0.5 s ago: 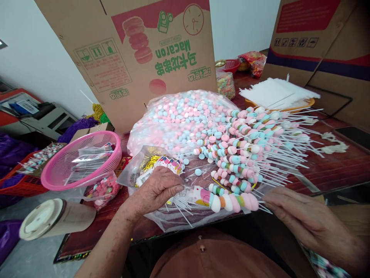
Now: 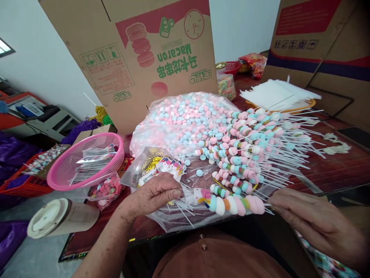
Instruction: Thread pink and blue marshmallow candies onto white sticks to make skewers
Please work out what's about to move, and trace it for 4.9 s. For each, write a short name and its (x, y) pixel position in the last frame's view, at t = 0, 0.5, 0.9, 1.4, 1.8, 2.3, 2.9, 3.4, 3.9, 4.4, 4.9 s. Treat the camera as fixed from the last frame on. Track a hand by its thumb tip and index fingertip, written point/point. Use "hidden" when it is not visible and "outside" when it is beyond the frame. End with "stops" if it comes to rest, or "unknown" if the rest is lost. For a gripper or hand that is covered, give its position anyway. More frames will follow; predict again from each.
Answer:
marshmallow skewer with blue tip and pink base: (236, 205) (234, 196) (229, 210) (201, 193) (211, 185) (222, 170) (204, 164) (204, 166) (207, 166) (219, 184) (194, 170)
clear printed candy wrapper: (195, 195) (191, 190) (196, 204) (189, 220) (185, 231) (179, 197) (186, 193) (193, 191) (195, 191) (183, 190) (193, 188)
left hand: (181, 193)/(183, 202) (175, 191)/(177, 202) (182, 195)/(182, 205) (176, 155)/(164, 146) (184, 189)/(187, 185) (180, 203)/(184, 203) (193, 199)/(194, 200) (185, 200)/(180, 211) (189, 198)/(187, 204) (167, 195)/(173, 195) (185, 199)/(184, 199)
right hand: (281, 208)/(267, 206) (275, 207)/(263, 203) (270, 213)/(258, 210) (229, 204)/(225, 211) (230, 200)/(229, 206) (230, 197)/(230, 203) (197, 195)/(197, 191) (202, 190)/(204, 193) (204, 185)/(209, 195) (245, 198)/(238, 197) (203, 190)/(202, 191)

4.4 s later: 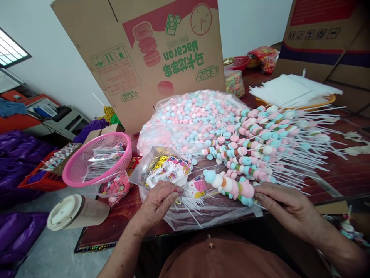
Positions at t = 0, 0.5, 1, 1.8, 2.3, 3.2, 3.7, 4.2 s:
marshmallow skewer with blue tip and pink base: (229, 185) (202, 170) (211, 160) (230, 184) (226, 198) (183, 179) (182, 185) (187, 185)
clear printed candy wrapper: (191, 189) (202, 188) (203, 192) (188, 189) (195, 194) (174, 172) (173, 178) (178, 180)
left hand: (175, 194)/(181, 195) (193, 199)/(193, 198) (194, 199)/(193, 200) (175, 197)/(182, 199) (178, 195)/(184, 195) (183, 162)/(188, 171) (165, 160)/(172, 157) (169, 158)/(175, 167)
right hand: (258, 200)/(249, 198) (213, 190)/(212, 191) (210, 182)/(213, 188) (247, 194)/(244, 197) (259, 200)/(248, 199) (208, 202)/(208, 213) (209, 203)/(212, 219) (215, 203)/(210, 209)

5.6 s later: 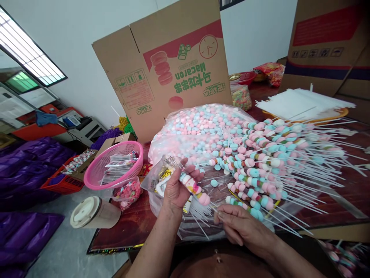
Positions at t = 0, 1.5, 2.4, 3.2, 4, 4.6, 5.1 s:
marshmallow skewer with blue tip and pink base: (195, 188) (196, 189) (191, 190) (189, 227) (172, 233) (154, 242) (176, 224)
clear printed candy wrapper: (190, 185) (197, 191) (193, 191) (189, 227) (173, 234) (155, 237) (176, 224)
left hand: (178, 164)/(183, 161) (193, 169)/(198, 176) (187, 203)/(182, 179) (204, 220)/(205, 223) (176, 235)/(182, 228) (156, 219)/(158, 218) (179, 205)/(180, 205)
right hand: (218, 209)/(217, 224) (208, 201)/(212, 214) (219, 196)/(230, 210) (197, 204)/(202, 213) (181, 227)/(191, 237) (184, 198)/(184, 200) (185, 201)/(191, 207)

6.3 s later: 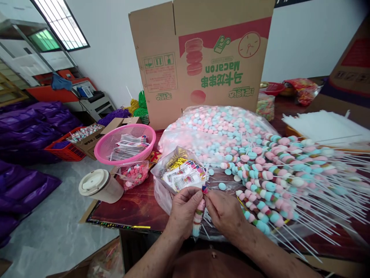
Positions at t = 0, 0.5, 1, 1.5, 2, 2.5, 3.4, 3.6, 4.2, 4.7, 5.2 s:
marshmallow skewer with blue tip and pink base: (199, 215) (200, 188) (198, 207) (193, 203) hidden hidden hidden hidden hidden hidden hidden
marshmallow skewer with green band and blue base: (253, 219) (253, 219) (253, 219) (253, 219) (253, 219) (253, 219) (253, 219) (253, 219) (253, 219) (263, 217) (268, 216)
clear printed candy wrapper: (199, 212) (200, 191) (198, 206) (197, 201) hidden hidden hidden hidden hidden hidden hidden
clear printed candy wrapper: hidden hidden hidden hidden hidden (187, 166) (227, 218) (228, 216) (219, 200) (220, 205) (225, 204)
left hand: (203, 193)/(200, 193) (176, 166)/(196, 169) (190, 177)/(193, 172) (207, 207)/(202, 216) (213, 193)/(212, 181) (186, 164)/(185, 164) (224, 222)/(218, 222) (223, 215)/(216, 222) (209, 204)/(212, 213) (211, 204)/(216, 207) (215, 200)/(215, 210)
right hand: (207, 199)/(207, 208) (205, 205)/(212, 210) (205, 193)/(211, 199) (226, 183)/(228, 191) unknown

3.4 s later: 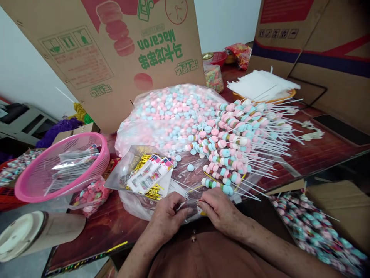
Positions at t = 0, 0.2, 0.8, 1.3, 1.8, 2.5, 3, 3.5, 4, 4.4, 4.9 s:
marshmallow skewer with green band and blue base: (217, 185) (217, 185) (217, 185) (217, 192) (219, 190) (211, 197) (205, 182) (199, 179) (184, 173) (173, 169) (172, 172)
clear printed candy wrapper: (193, 204) (193, 201) (182, 191) (182, 196) (185, 194) (188, 191) (183, 178) (184, 171) (175, 166) (164, 162) (162, 167)
left hand: (190, 210)/(186, 211) (188, 204)/(185, 213) (172, 200)/(179, 205) (171, 201)/(180, 199) (172, 196)/(179, 203) (185, 185)/(179, 190) (179, 176)/(172, 184) (178, 155)/(171, 144) (174, 149)/(180, 152) (171, 159)/(181, 162) (163, 152)/(171, 160)
right hand: (200, 200)/(206, 211) (220, 194)/(221, 196) (234, 193)/(232, 196) (256, 196)/(239, 192) (256, 195)/(242, 190) (238, 203)/(228, 205) (227, 195)/(220, 195) (218, 190)/(213, 196) (198, 188)/(197, 197) (198, 194)/(198, 203) (195, 195)/(196, 205)

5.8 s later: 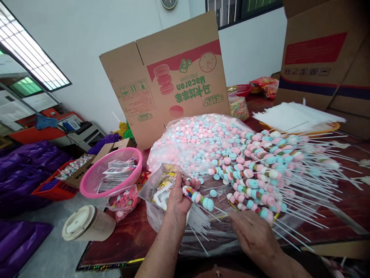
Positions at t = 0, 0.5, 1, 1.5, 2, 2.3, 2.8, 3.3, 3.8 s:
marshmallow skewer with green band and blue base: (198, 198) (200, 198) (202, 194) (204, 193) (206, 216) (194, 213) (201, 247) (207, 252) (184, 230)
clear printed candy wrapper: (188, 192) (190, 192) (203, 195) (205, 195) (210, 216) (196, 210) (202, 244) (213, 251) (187, 225)
left hand: (178, 171)/(184, 181) (178, 172)/(188, 181) (199, 181)/(210, 192) (211, 190)/(221, 196) (210, 223)/(211, 207) (206, 210)/(210, 213) (215, 237)/(215, 245) (219, 257)/(220, 259) (193, 228)/(194, 225)
right hand: (236, 221)/(226, 217) (234, 221)/(230, 227) (217, 214)/(220, 230) (218, 211)/(223, 225) (223, 215)/(230, 228) (218, 201)/(215, 197) (218, 207)/(216, 212) (223, 255)/(226, 267) (240, 213)/(237, 216)

